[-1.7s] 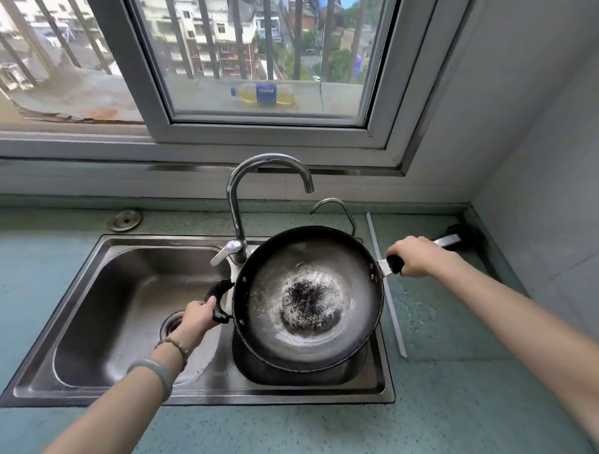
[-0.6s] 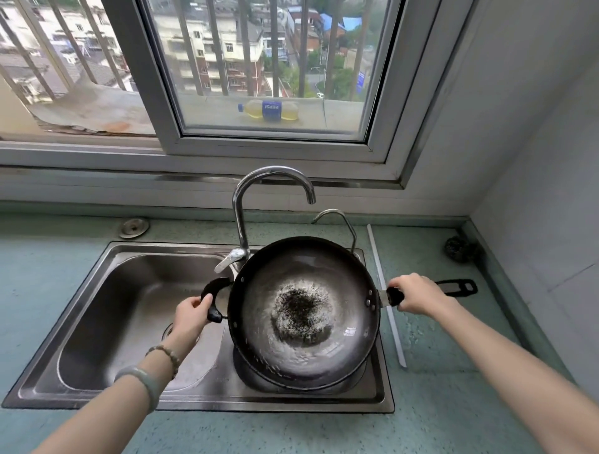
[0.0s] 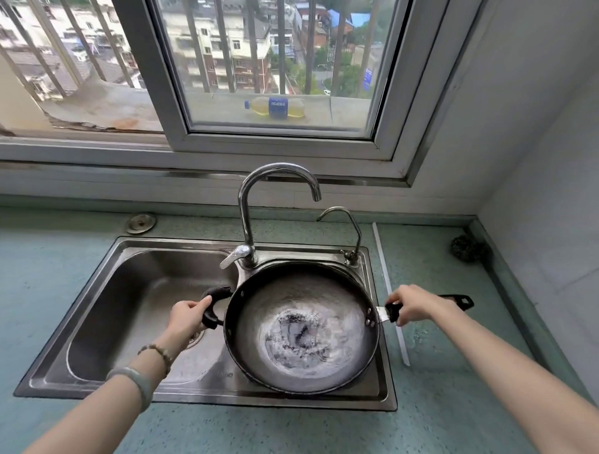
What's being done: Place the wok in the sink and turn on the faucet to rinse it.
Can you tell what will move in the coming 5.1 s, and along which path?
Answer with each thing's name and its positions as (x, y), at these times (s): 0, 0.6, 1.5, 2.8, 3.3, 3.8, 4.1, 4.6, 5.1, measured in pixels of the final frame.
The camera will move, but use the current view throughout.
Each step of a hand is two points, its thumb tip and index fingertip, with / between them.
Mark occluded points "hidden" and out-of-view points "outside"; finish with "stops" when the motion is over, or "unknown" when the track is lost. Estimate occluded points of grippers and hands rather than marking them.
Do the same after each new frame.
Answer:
black wok with long handle: (301, 329) (297, 312) (296, 303) (296, 321) (299, 284) (308, 247) (307, 242) (310, 234) (302, 250)
left hand: (210, 299)/(209, 314) (207, 280)/(205, 286) (205, 271)/(203, 275) (205, 286)/(204, 300) (204, 289)/(204, 276) (216, 279)/(201, 259) (215, 274)/(196, 259) (215, 267)/(192, 256) (211, 284)/(188, 269)
right hand: (399, 326)/(387, 313) (393, 325)/(383, 308) (392, 320)/(383, 303) (395, 327)/(383, 303) (401, 290)/(391, 271) (408, 274)/(407, 259) (410, 270)/(409, 257) (414, 270)/(417, 257) (407, 279)/(401, 265)

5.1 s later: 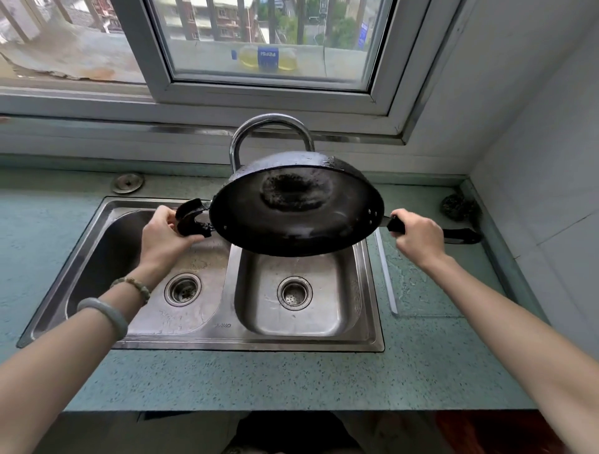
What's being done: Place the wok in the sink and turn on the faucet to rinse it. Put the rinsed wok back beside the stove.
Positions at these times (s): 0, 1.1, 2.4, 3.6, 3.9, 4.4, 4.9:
black wok with long handle: (297, 204) (296, 225) (300, 202) (305, 205) (279, 199) (122, 338) outside
left hand: (206, 238)/(182, 224) (205, 265)/(180, 252) (204, 244)/(173, 236) (200, 240)/(184, 219) (157, 202)/(148, 182) outside unknown
right hand: (400, 232)/(394, 219) (401, 248)/(396, 235) (411, 236)/(411, 222) (418, 229)/(408, 214) (401, 200)/(384, 192) (258, 252)/(252, 244) outside

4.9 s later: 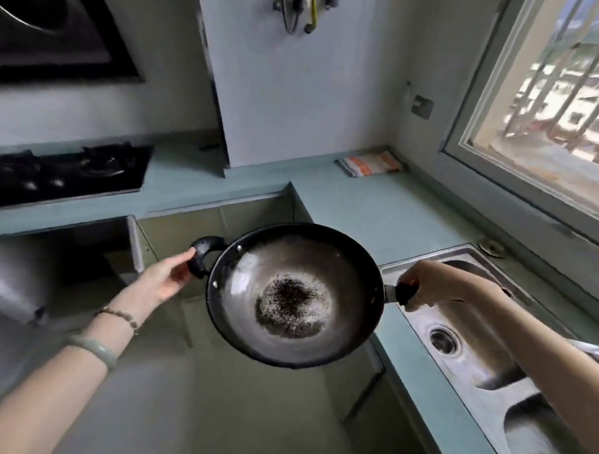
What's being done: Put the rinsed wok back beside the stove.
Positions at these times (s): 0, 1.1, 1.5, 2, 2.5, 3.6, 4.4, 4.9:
black wok with long handle: (295, 295) (187, 213) (177, 189) (172, 167) (174, 159) (182, 155) (178, 143) (177, 134)
left hand: (193, 252)/(198, 252) (103, 202)/(101, 203) (102, 179)/(102, 183) (111, 153)/(112, 154) (122, 143)/(120, 140) (155, 141)/(156, 137) (195, 153)/(202, 159) (188, 157)/(204, 170)
right hand: (415, 313)/(403, 304) (260, 199)/(256, 196) (238, 176)/(235, 174) (226, 160)/(223, 159) (219, 159)/(221, 158) (208, 166)/(211, 166) (216, 164)/(220, 163) (213, 161)/(212, 163)

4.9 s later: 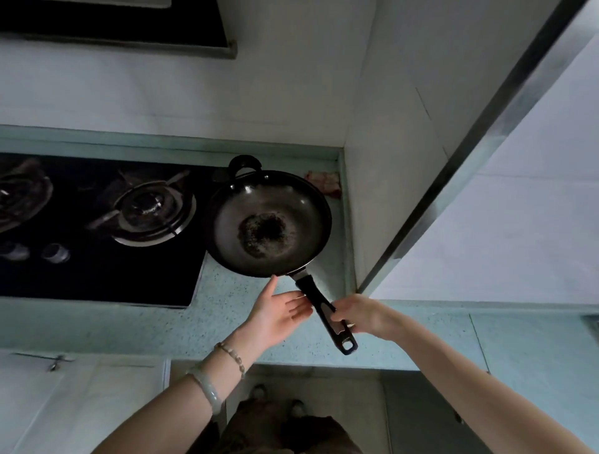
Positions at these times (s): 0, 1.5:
black wok with long handle: (268, 224) (240, 226)
left hand: (280, 275)/(306, 296) (220, 249)/(223, 245)
right hand: (335, 320)/(332, 324) (263, 269)/(272, 240)

